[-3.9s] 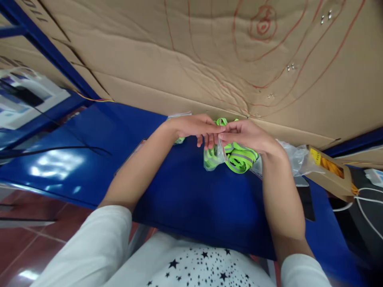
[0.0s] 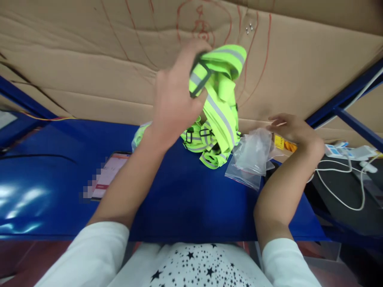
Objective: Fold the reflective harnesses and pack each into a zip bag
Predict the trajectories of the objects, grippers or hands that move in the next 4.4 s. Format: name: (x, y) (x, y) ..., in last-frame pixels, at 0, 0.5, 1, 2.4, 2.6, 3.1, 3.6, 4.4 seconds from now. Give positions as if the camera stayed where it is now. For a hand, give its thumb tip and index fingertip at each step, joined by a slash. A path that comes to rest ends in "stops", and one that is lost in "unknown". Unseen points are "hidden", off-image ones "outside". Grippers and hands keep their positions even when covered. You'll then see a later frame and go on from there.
neon green reflective harness: (220, 92) (207, 152) (206, 149) stops
clear zip bag: (141, 136) (141, 136) (151, 137) (183, 178) (183, 179) (189, 178) (193, 191) (185, 190)
neon green reflective harness: (140, 137) (140, 137) (151, 140) (180, 179) (180, 180) (182, 173) (185, 186) (181, 186)
left hand: (206, 94)/(218, 59) (222, 157)/(234, 146) (161, 134)/(155, 121) (142, 177)/(141, 153) (129, 185)/(125, 163) (200, 194)/(193, 194) (199, 218)/(180, 214) (173, 191)/(170, 200)
right hand: (266, 126)/(266, 121) (236, 148)/(241, 141) (239, 154)/(243, 139) (203, 170)/(207, 179) (202, 172)/(206, 180) (203, 171)/(203, 178) (190, 208)/(197, 211) (192, 207)/(198, 213)

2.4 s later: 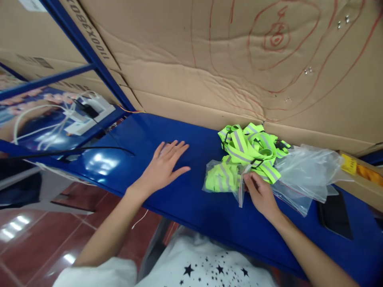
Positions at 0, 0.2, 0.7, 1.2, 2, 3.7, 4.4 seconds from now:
clear zip bag: (224, 179) (224, 179) (231, 180) (234, 194) (226, 191) hidden (305, 169)
neon green reflective harness: (222, 179) (222, 180) (225, 174) (226, 184) (221, 183) (209, 148) (207, 142)
left hand: (190, 168)/(192, 147) (176, 172)/(176, 153) (243, 199)/(233, 196) (243, 224)/(222, 213) (219, 189)/(215, 197) (226, 174)/(242, 166) (217, 207)/(240, 197)
right hand: (244, 176)/(246, 185) (243, 177)/(245, 186) (246, 177)/(243, 183) (233, 210)/(238, 216) (234, 210)/(239, 218) unknown

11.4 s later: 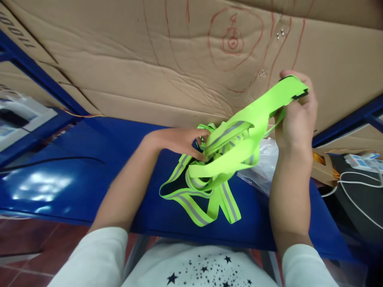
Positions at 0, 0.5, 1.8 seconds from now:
neon green reflective harness: (242, 134) (251, 155) (239, 146)
left hand: (208, 161)/(212, 145) (213, 178)/(208, 171) (229, 138)/(234, 130)
right hand: (274, 105)/(278, 77) (276, 134)/(277, 114) (230, 140)/(225, 114)

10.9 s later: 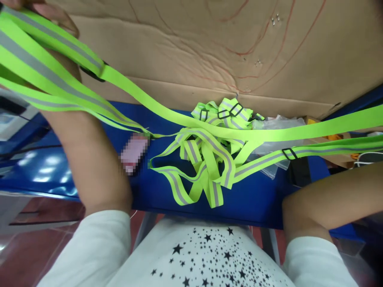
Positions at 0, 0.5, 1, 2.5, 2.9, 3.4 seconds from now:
neon green reflective harness: hidden hidden (227, 128) (211, 111) (231, 100) (251, 95)

